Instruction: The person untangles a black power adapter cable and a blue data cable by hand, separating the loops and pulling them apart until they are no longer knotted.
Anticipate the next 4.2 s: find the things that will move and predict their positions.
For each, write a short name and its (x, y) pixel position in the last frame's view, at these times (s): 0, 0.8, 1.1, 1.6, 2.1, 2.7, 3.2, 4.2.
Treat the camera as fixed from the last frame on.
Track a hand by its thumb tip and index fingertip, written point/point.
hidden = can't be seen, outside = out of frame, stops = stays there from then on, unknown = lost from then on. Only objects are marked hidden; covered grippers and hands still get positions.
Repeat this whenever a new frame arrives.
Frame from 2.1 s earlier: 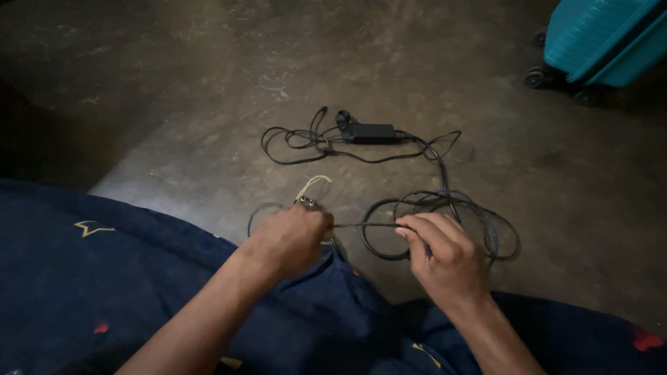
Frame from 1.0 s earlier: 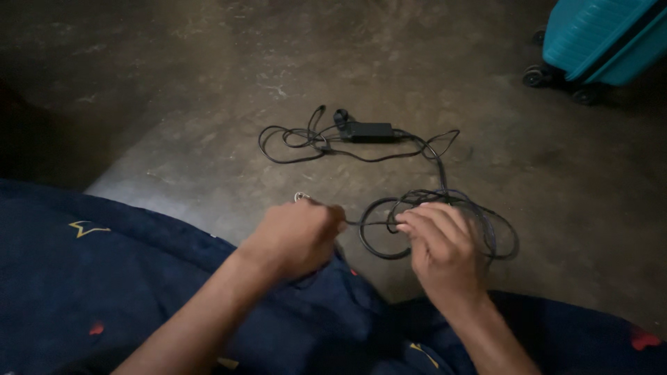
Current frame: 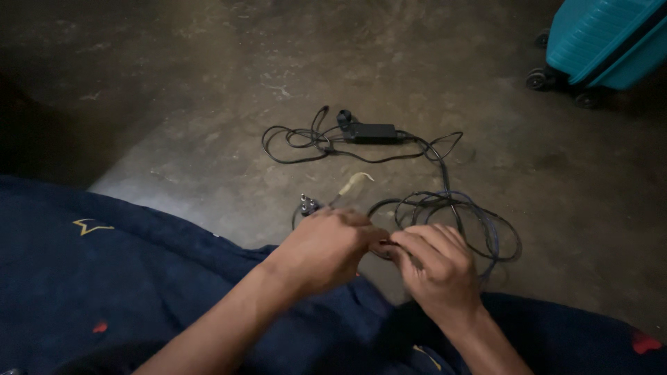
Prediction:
tangled black and blue cables: (390, 237) (390, 217) (390, 222) (386, 222) (390, 224) (397, 229) (392, 230) (389, 229)
left hand: (363, 254)/(384, 238) (352, 231)/(376, 198) (367, 233)/(375, 222) (345, 197)/(347, 192) (353, 231)/(380, 193) (383, 241)/(383, 229) (374, 246)/(387, 218) (366, 244)/(382, 231)
right hand: (395, 246)/(396, 235) (411, 224)/(408, 211) (402, 231)/(401, 218) (390, 246)/(389, 239) (406, 244)/(399, 240) (412, 232)/(405, 219) (409, 240)/(401, 222) (393, 243)/(393, 227)

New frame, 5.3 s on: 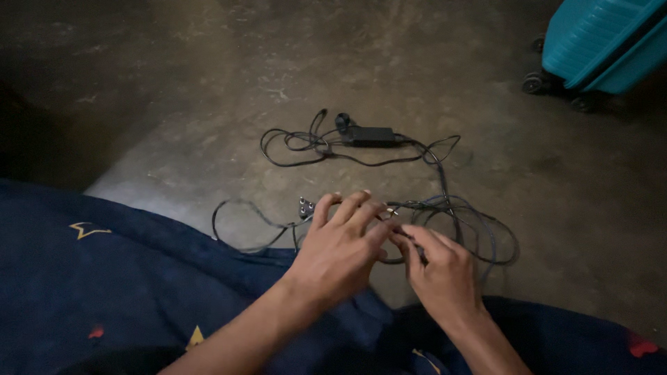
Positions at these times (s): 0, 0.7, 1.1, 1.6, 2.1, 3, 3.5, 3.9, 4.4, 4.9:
tangled black and blue cables: (396, 228) (388, 220) (392, 210) (376, 213) (379, 219) (370, 225) (367, 223) (375, 223) (380, 225) (380, 228)
left hand: (381, 254)/(395, 220) (356, 216)/(352, 208) (355, 209)/(349, 199) (353, 226)/(355, 204) (350, 221)/(363, 213) (340, 228)/(350, 223) (341, 226)/(347, 223) (338, 222)/(349, 215) (337, 211)/(343, 191) (361, 242)/(365, 228)
right hand: (404, 241)/(404, 225) (408, 225)/(412, 206) (431, 215)/(435, 199) (395, 221)/(391, 200) (385, 229)/(388, 216) (383, 234)/(381, 225) (382, 233)/(385, 223) (400, 231)/(396, 221) (422, 220)/(413, 204) (410, 226)/(397, 208)

